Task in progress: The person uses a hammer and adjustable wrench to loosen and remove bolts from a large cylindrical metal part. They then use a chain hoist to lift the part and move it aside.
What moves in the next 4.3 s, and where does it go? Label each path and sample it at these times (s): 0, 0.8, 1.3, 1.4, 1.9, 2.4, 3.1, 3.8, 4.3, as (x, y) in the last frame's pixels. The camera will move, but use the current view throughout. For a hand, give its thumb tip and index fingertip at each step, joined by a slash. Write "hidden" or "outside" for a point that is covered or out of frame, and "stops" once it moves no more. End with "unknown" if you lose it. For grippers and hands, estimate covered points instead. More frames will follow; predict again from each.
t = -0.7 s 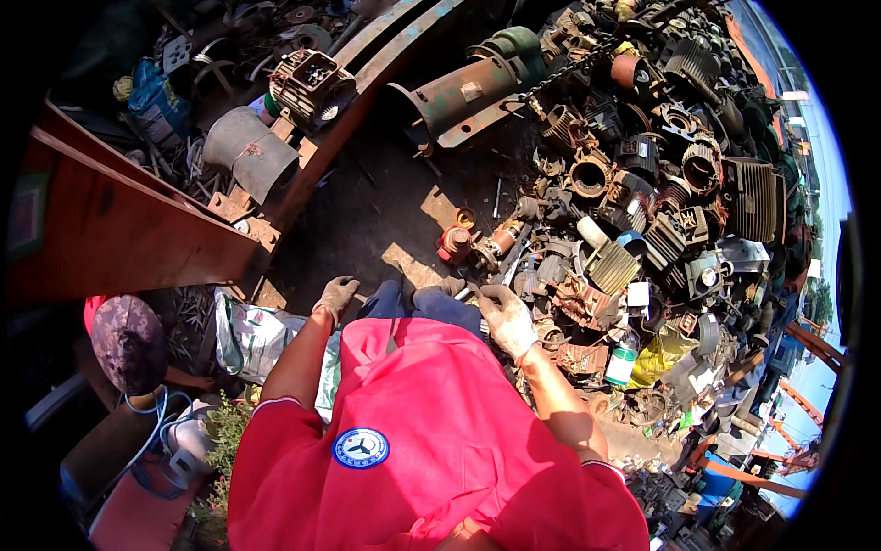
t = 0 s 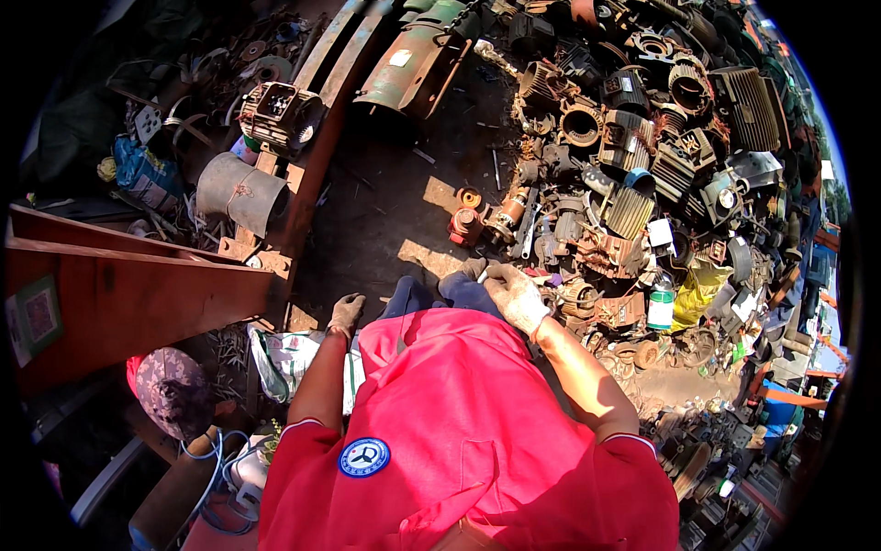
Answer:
large green rusty cylindrical metal housing: (417, 62) (434, 68) (461, 61) (471, 57) (514, 30) (540, 28) (536, 10) outside outside
left hand: (363, 296)/(364, 295) (360, 287)/(358, 285) (365, 298)/(365, 296) (368, 300)/(368, 298) (377, 292)/(377, 291) (381, 293)/(378, 291) (379, 295)/(377, 294) (368, 295)/(367, 295) (376, 303)/(378, 306)
right hand: (490, 282)/(491, 271) (513, 299)/(514, 292) (518, 276)/(519, 266) (518, 275)/(520, 268) (528, 276)/(529, 270) (533, 280)/(533, 272) (523, 280)/(525, 271) (509, 287)/(512, 280) (510, 292)/(514, 285)

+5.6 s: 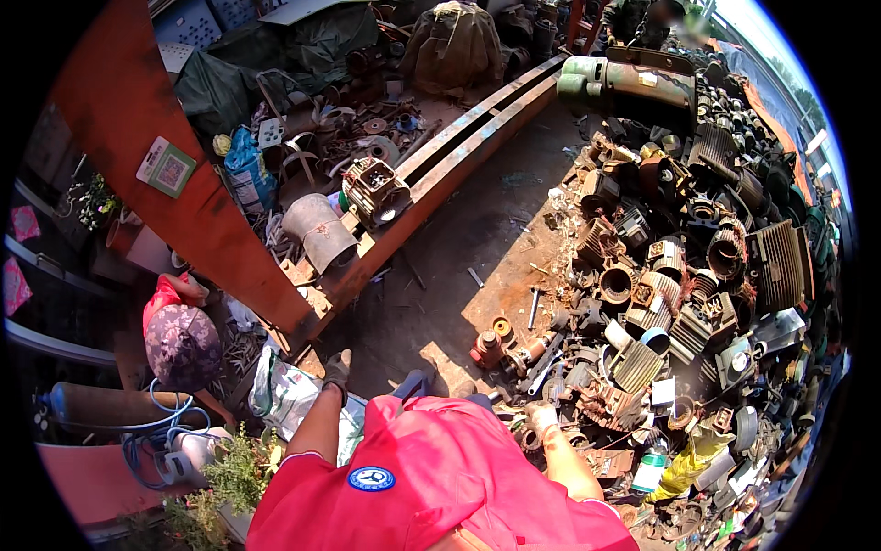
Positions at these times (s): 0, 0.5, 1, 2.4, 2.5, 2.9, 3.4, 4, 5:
large green rusty cylindrical metal housing: (633, 85) (621, 78) (619, 84) (673, 75) (681, 80) hidden hidden hidden hidden
left hand: (348, 350)/(343, 353) (250, 314)/(234, 315) (173, 244)/(169, 238) (176, 248)/(167, 252) (176, 248)/(168, 251) (187, 255)/(173, 247) (183, 241)/(170, 232) (173, 222)/(172, 224) (170, 230)/(174, 221)
right hand: (525, 405)/(525, 405) (534, 407)/(536, 406) (531, 403)/(534, 403) (494, 399)/(509, 395) (495, 401)/(509, 396) (495, 405)/(499, 405) (498, 413)/(500, 413) (512, 447)/(513, 447) (515, 450)/(514, 451)

